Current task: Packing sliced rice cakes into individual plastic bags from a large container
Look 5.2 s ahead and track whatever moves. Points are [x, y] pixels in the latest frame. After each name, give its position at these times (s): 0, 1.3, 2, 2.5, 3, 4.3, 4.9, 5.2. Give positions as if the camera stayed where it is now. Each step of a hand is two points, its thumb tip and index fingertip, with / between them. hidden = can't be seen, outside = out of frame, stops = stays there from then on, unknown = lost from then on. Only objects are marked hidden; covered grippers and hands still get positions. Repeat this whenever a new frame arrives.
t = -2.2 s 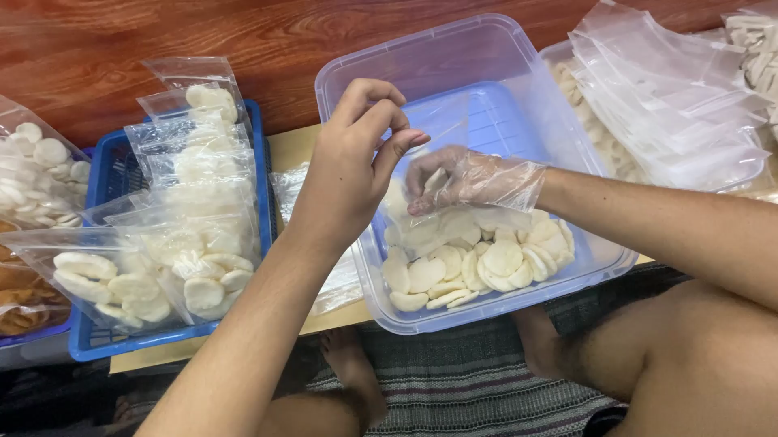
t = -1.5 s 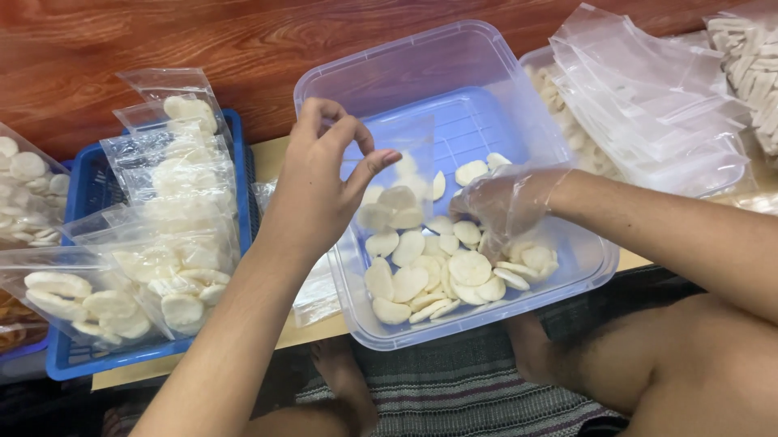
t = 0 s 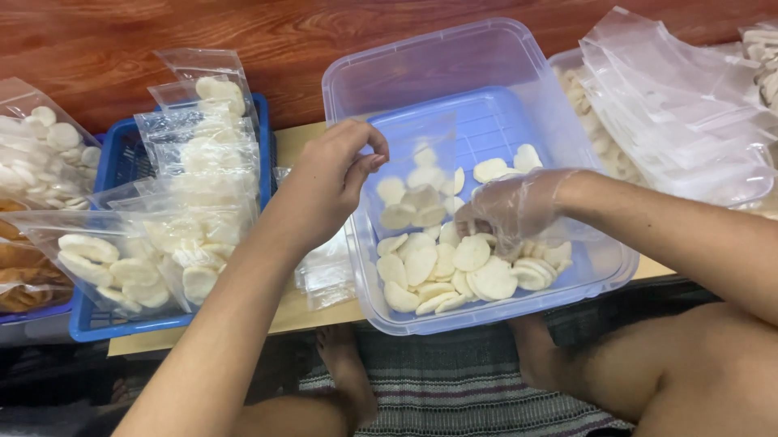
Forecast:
small stack of white rice cake slices: hidden [472, 271] [472, 270] [475, 261] [454, 230] [404, 135] [409, 169] hidden
left hand: [374, 152]/[381, 156] [377, 147]/[382, 151] [374, 148]/[380, 153] [375, 149]/[379, 154] [375, 153]/[377, 159] [398, 173]/[384, 171] [390, 166]/[373, 162] [400, 194]/[399, 172]
right hand: [502, 250]/[471, 235] [484, 283]/[447, 236] [492, 276]/[451, 251] [488, 277]/[453, 250] [483, 243]/[438, 212] [417, 141]/[400, 119] [406, 162]/[406, 153] [416, 184]/[411, 180]

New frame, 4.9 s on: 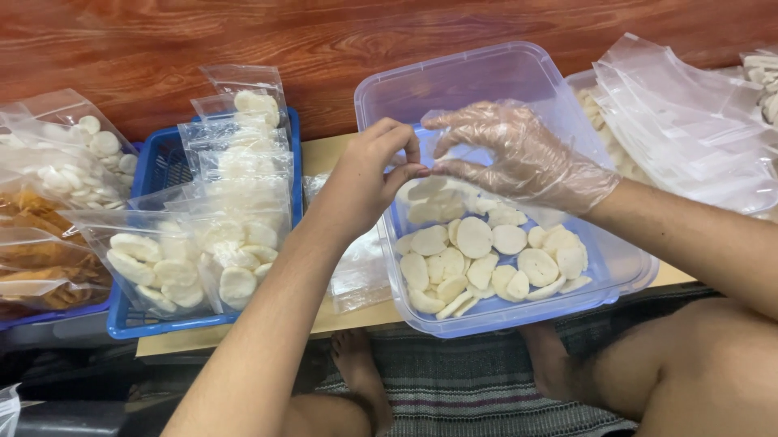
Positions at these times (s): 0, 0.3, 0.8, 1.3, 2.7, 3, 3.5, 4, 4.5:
clear zip bag of rice cake slices: [438, 188] [437, 193] [430, 191] [443, 185] [426, 153] [429, 161] [432, 168] [433, 176] [435, 176]
small stack of white rice cake slices: hidden hidden hidden hidden [506, 230] [480, 262] [462, 277] [439, 296] [440, 293]
left hand: [423, 170]/[409, 166] [430, 198]/[429, 177] [420, 188]/[418, 178] [419, 185]/[412, 191] [390, 126]/[396, 141] [394, 131]/[396, 148] [399, 139]/[399, 156] [402, 139]/[403, 160] [402, 141]/[403, 161]
right hand: [440, 167]/[440, 158] [446, 188]/[443, 185] [454, 195]/[443, 123] [442, 219]/[430, 193] [506, 238]/[505, 222] [478, 263]/[474, 252] [461, 288]/[458, 278] [440, 295]/[438, 291] [437, 297]/[426, 297]

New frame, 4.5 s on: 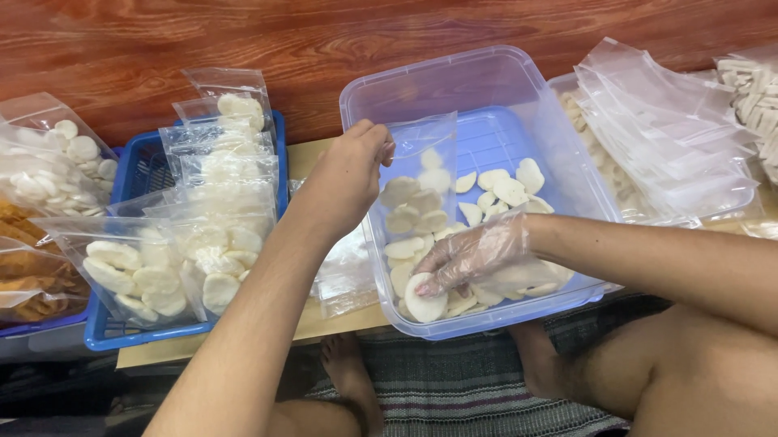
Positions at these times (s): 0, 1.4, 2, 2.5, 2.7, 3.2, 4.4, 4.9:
clear zip bag of rice cake slices: [417, 180] [429, 202] [428, 208] [432, 206] [433, 206] [420, 195] stops
small stack of white rice cake slices: [425, 296] [450, 130] [453, 154] [437, 139] [438, 134] [422, 146] [418, 179] hidden
left hand: [383, 145]/[385, 165] [414, 168]/[416, 172] [417, 194]/[408, 172] [410, 184]/[418, 174] [413, 184]/[419, 171] [398, 194]/[384, 174] [402, 187]/[414, 163] [403, 179]/[407, 180]
right hand: [422, 300]/[413, 300] [450, 141]/[453, 105] [454, 156]/[453, 146] [443, 127]/[442, 143] [443, 130]/[446, 136] [442, 143]/[426, 146] [435, 187]/[420, 172] [444, 179]/[446, 184]

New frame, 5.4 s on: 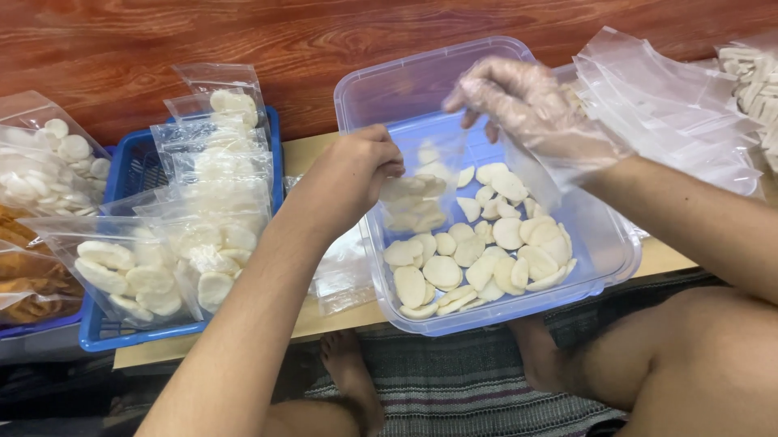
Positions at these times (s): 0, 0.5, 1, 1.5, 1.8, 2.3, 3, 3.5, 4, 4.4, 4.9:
round white rice cake slice: hidden hidden hidden [499, 212] [468, 105] [430, 146] [424, 155] [420, 162] [429, 180] [434, 163] [443, 171]
left hand: [387, 168]/[400, 169] [390, 153]/[391, 155] [397, 155]/[392, 163] [394, 155]/[391, 161] [395, 157]/[395, 155] [398, 164]/[390, 161] [402, 177]/[412, 135] [405, 169]/[409, 145] [408, 162]/[403, 155] [395, 147]/[397, 124] [390, 158]/[392, 160]
right hand: [465, 90]/[462, 102] [500, 243]/[497, 223] [529, 224]/[513, 216] [500, 222]/[500, 221] [469, 103]/[458, 89] [433, 141]/[422, 130] [435, 162]/[420, 135] [430, 154]/[420, 145] [432, 169]/[434, 168] [436, 139]/[426, 138] [454, 150]/[448, 140]

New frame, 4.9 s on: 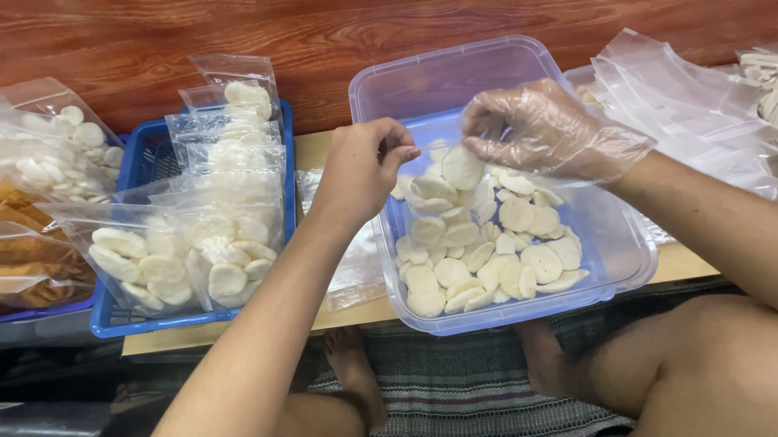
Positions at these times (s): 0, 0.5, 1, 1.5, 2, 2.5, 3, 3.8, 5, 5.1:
clear zip bag of rice cake slices: [442, 194] [442, 195] [451, 197] [427, 166] [372, 179] [325, 130] [240, 179] [171, 225] stops
round white rice cake slice: [462, 168] [462, 172] [463, 175] [446, 127] [375, 158] [326, 130] [235, 189] hidden hidden hidden
clear zip bag packed with rice cakes: [131, 257] [131, 257] [131, 257] [131, 257] [131, 257] [106, 253] [58, 255] [88, 290] stops
empty clear zip bag: hidden hidden hidden [286, 300] [286, 300] [286, 300] [286, 300] [286, 300] [333, 238] [333, 239]
left hand: [410, 153]/[412, 154] [430, 160]/[430, 155] [429, 165]/[427, 156] [433, 209]/[420, 153] [358, 246]/[344, 208] [191, 255]/[186, 225] [111, 233]/[124, 227] [235, 263]/[199, 214] [292, 244]/[291, 207] [292, 242]/[293, 207]
right hand: [474, 147]/[469, 136] [477, 146]/[473, 146] [450, 155]/[441, 155] [437, 106]/[443, 77] [385, 195]/[371, 130] [326, 159]/[333, 105] [223, 204]/[231, 152] [291, 256]/[301, 227] [352, 286]/[350, 273] [346, 283]/[343, 270]

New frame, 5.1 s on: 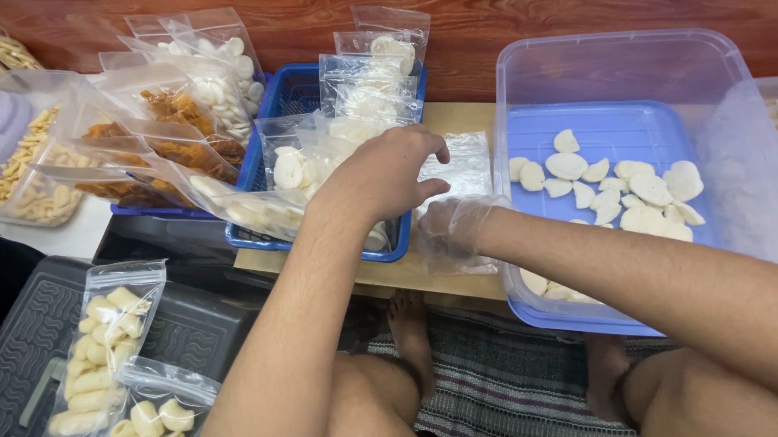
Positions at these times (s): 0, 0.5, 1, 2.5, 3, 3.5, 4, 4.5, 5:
empty clear zip bag: [458, 199] [454, 197] [454, 198] [666, 101] [675, 164] [702, 148] [708, 142] [701, 98] [694, 127]
left hand: [436, 190]/[439, 159] [430, 194]/[434, 162] [430, 196]/[432, 164] [528, 148]/[519, 134] [597, 153]/[592, 147] [605, 153]/[596, 157] [605, 160]/[583, 165] [572, 124]/[551, 159] [572, 156]/[556, 179]
right hand: [442, 250]/[439, 238] [425, 247]/[425, 232] [430, 239]/[430, 238] [627, 121]/[660, 23] [583, 240]/[567, 124] [601, 231]/[597, 92] [598, 214]/[615, 98] [618, 180]/[638, 83] [607, 184]/[605, 156]

